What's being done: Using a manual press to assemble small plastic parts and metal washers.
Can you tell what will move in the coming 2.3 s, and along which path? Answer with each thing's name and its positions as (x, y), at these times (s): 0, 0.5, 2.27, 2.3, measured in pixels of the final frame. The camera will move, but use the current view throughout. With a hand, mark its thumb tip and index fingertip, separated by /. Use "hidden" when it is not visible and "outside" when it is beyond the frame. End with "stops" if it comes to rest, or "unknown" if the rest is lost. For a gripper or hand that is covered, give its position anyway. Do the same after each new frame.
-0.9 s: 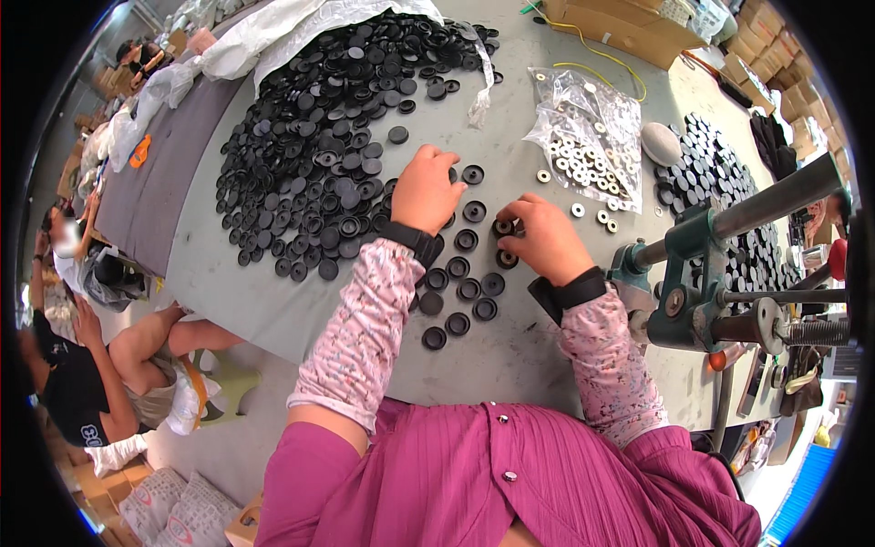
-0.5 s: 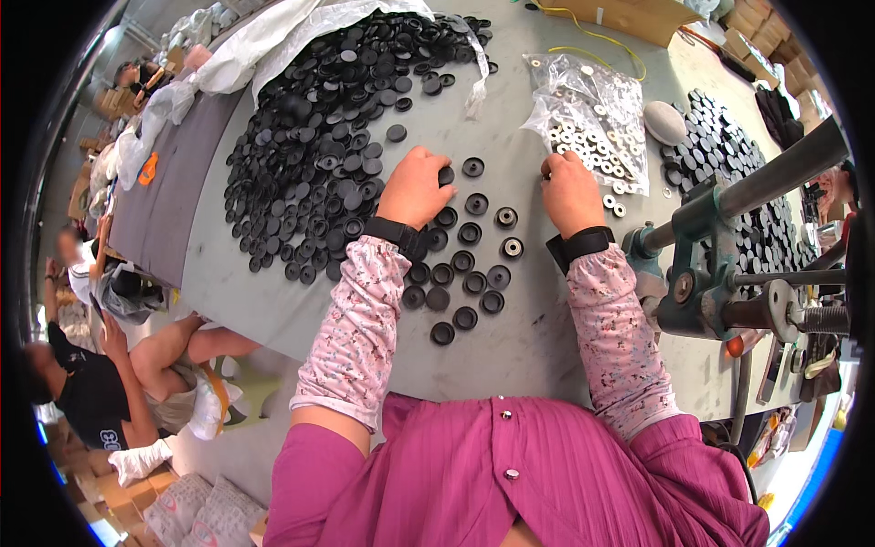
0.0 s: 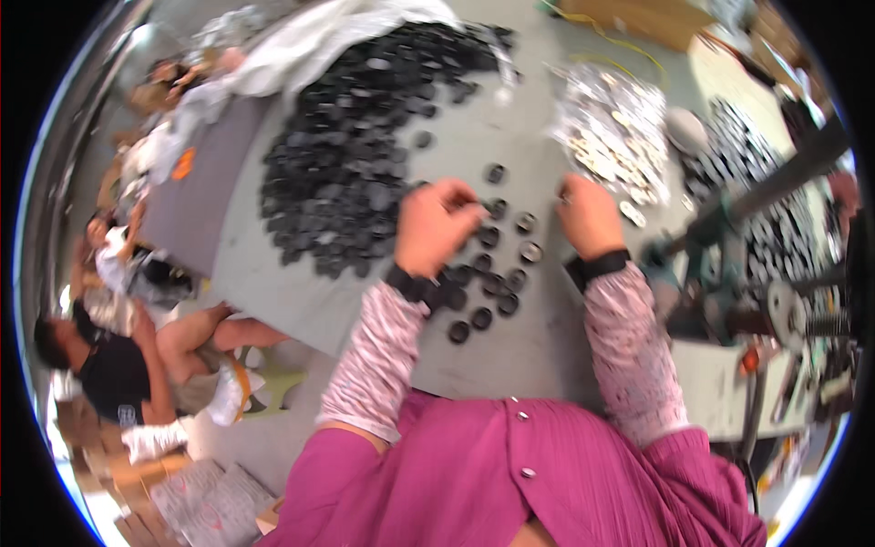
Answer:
black plastic cap: (451, 205) (504, 359) (486, 333) (483, 333)
left hand: (483, 215)/(477, 207) (511, 369)/(511, 357) (499, 339)/(499, 322) (498, 339)/(498, 321)
right hand: (564, 203)/(569, 195) (578, 216)/(574, 202) (505, 337)/(504, 326) (501, 336)/(499, 326)

